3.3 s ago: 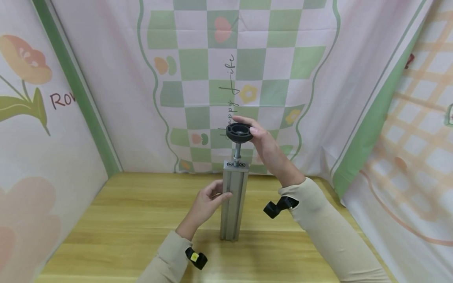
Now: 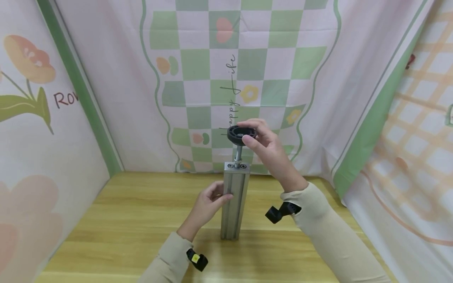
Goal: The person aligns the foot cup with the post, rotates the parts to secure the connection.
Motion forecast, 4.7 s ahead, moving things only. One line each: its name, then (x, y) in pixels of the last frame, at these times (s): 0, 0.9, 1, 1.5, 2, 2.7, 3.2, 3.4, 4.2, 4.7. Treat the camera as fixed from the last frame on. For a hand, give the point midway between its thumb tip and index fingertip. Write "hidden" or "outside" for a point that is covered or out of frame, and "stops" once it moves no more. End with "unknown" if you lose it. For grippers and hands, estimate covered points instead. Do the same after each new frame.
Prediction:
right hand: (251, 131) (258, 116) (257, 117) (253, 126) (254, 131) (253, 136) (251, 134) (253, 121) (252, 126) unknown

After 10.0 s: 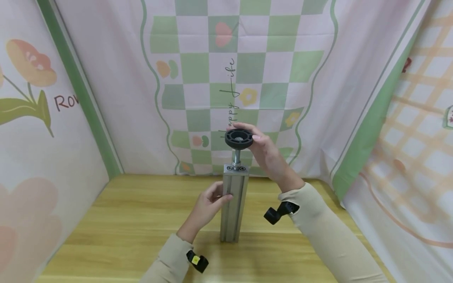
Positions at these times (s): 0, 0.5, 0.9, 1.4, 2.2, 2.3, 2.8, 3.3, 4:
right hand: (252, 130) (255, 135) (256, 138) (251, 141) (254, 128) (254, 128) (254, 132) (255, 134) (255, 140)

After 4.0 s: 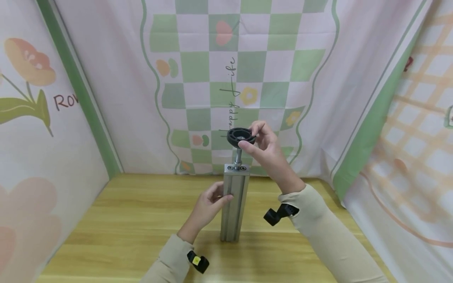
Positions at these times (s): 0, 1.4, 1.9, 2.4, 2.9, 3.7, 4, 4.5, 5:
right hand: (256, 140) (254, 130) (257, 136) (258, 139) (253, 142) (257, 128) (256, 130) (257, 133) (258, 137)

